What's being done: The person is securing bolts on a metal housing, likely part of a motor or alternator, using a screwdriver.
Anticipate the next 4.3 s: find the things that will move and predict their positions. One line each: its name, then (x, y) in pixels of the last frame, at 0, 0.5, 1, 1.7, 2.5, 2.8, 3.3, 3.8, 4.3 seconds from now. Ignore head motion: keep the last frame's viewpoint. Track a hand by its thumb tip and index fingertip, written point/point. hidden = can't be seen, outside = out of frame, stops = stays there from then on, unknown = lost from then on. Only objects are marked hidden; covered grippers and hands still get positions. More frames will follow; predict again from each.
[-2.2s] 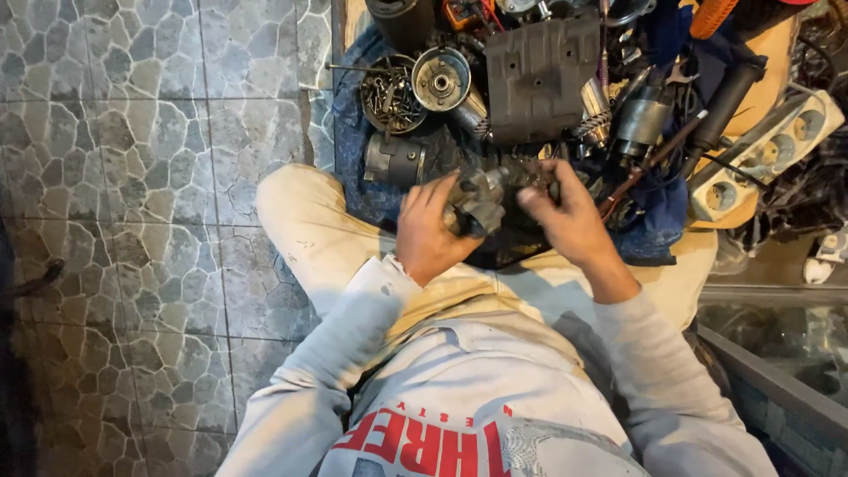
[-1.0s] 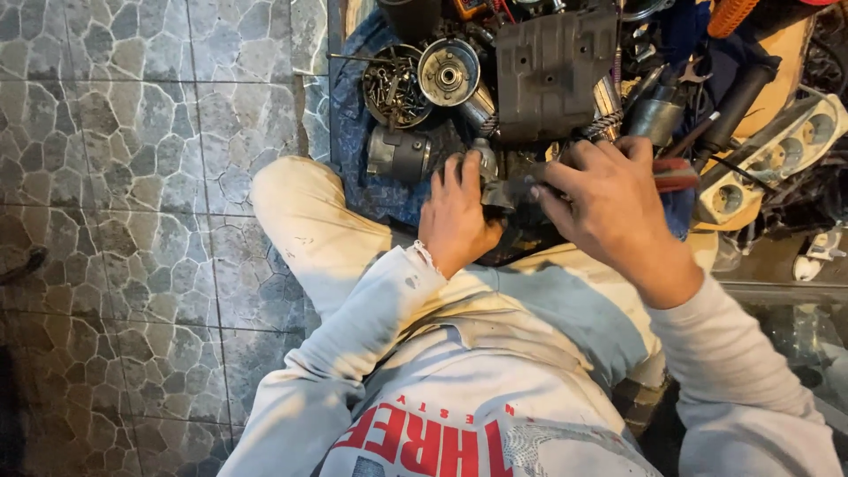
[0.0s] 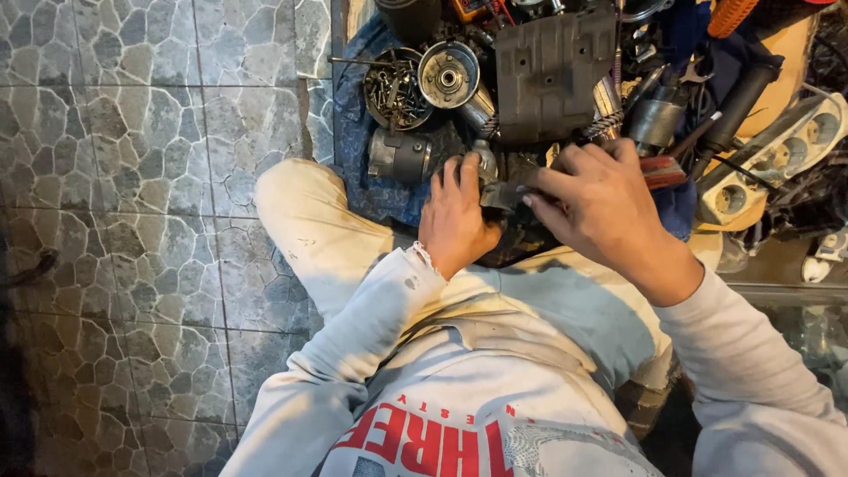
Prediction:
red-handled pliers: (653, 172) (658, 170) (662, 173) (654, 179) (662, 173) (656, 174) (656, 181) (642, 192) (653, 180)

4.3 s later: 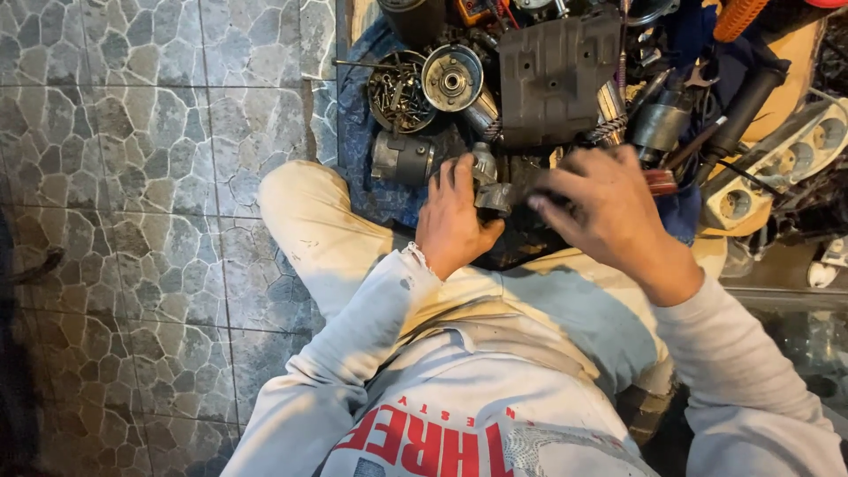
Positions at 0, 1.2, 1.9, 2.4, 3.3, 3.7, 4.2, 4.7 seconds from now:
red-handled pliers: (655, 183) (658, 171) (661, 201) (662, 192) (666, 185) (662, 182) (663, 196) (546, 200)
right hand: (542, 202)/(536, 184) (533, 188)/(539, 186) (533, 199)/(540, 187) (532, 195)/(534, 184) (543, 199)/(536, 187) (538, 205)/(536, 190) (542, 197)/(541, 177) (528, 207)/(533, 191)

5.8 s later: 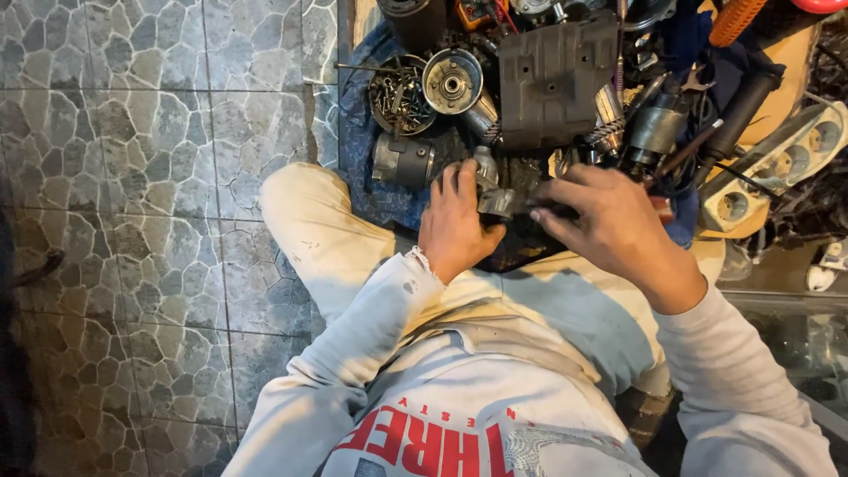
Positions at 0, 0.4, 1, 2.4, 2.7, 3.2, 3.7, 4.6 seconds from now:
red-handled pliers: (655, 208) (649, 204) (663, 195) (643, 217) (546, 202) (550, 199) (551, 205) (660, 230)
right hand: (544, 214)/(540, 200) (532, 209)/(534, 195) (537, 207)/(538, 200) (539, 195)/(541, 185) (529, 206)/(534, 195) (534, 202)/(542, 188) (536, 212)/(541, 196) (542, 209)/(544, 196)

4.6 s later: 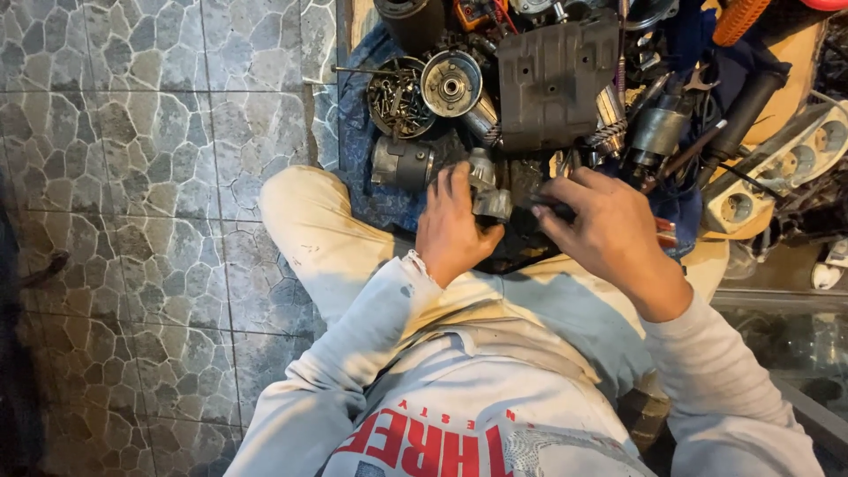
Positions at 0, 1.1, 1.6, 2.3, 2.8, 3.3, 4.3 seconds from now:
grey cast metal motor housing: (485, 188) (494, 193) (496, 195) (491, 195) (488, 194) (483, 204) (493, 218)
red-handled pliers: (662, 233) (674, 209) (668, 220) (621, 148) (662, 99) stops
left hand: (498, 227)/(466, 165) (494, 235)/(479, 170) (496, 235)/(479, 169) (497, 233)/(476, 167) (495, 230)/(470, 167) (492, 242)/(468, 182) (496, 247)/(481, 194)
right hand: (543, 213)/(546, 199) (546, 220)/(550, 206) (538, 205)/(545, 199) (591, 159)/(602, 140) (689, 60)/(714, 24) (685, 171)/(694, 165) (600, 156)/(620, 121)

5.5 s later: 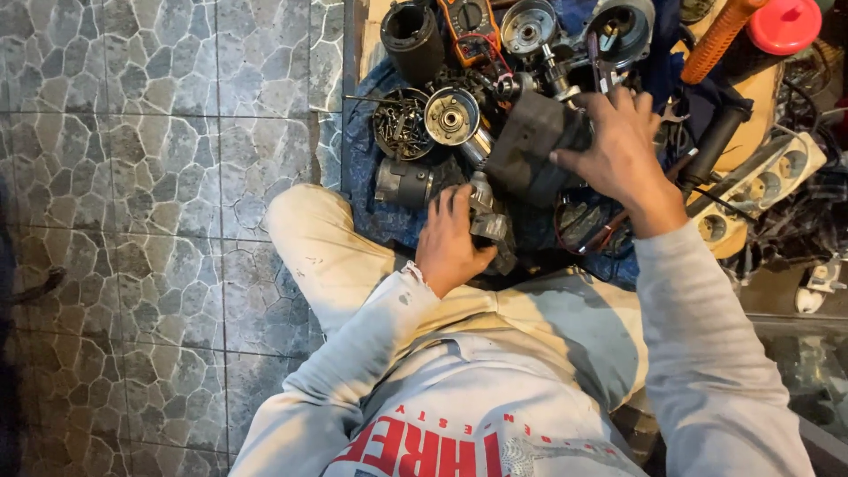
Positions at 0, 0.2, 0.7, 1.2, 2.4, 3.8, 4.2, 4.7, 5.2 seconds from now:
grey cast metal motor housing: (486, 217) (485, 215) (483, 205) (484, 204) (478, 201) (489, 210) (480, 206) stops
red-handled pliers: (604, 73) (604, 73) (604, 73) hidden (715, 110) (481, 107) stops
dark ribbed cover plate: (537, 146) (546, 161) (680, 87) (565, 73) (548, 88) stops
thin purple-tipped tool: hidden hidden hidden hidden hidden (622, 57) (523, 189) (534, 189) (541, 188)
right hand: (558, 160)/(579, 101) (550, 180)/(566, 147) (735, 107)/(754, 79) (624, 86)/(618, 64) (732, 131)/(732, 123) (617, 95)/(622, 86) (540, 209)/(538, 200) (561, 206)/(555, 197) (570, 207)/(555, 194)

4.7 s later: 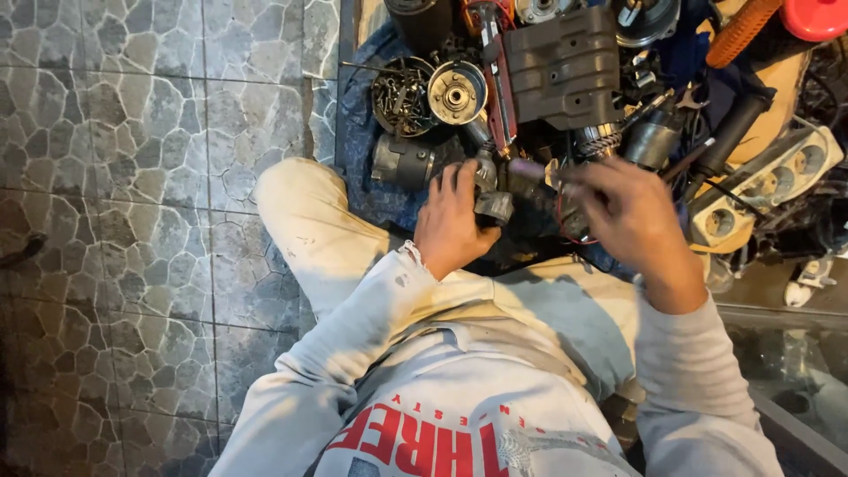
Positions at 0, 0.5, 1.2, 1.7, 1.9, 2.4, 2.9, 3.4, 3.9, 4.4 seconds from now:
red-handled pliers: (497, 87) (497, 87) (497, 87) (497, 87) (497, 87) (497, 87) (497, 87) (497, 87) (502, 58) (546, 135)
thin purple-tipped tool: (546, 175) (552, 174) (525, 210) (524, 209) (533, 197) (554, 165) hidden hidden hidden hidden
right hand: (573, 194)/(567, 184) (581, 195)/(567, 181) (534, 227)/(530, 218) (533, 229)/(531, 217) (551, 218)/(547, 207) (576, 190)/(571, 176) (523, 198)/(517, 193) (500, 119)/(530, 68) (514, 92)/(532, 56) (566, 165)/(575, 145)

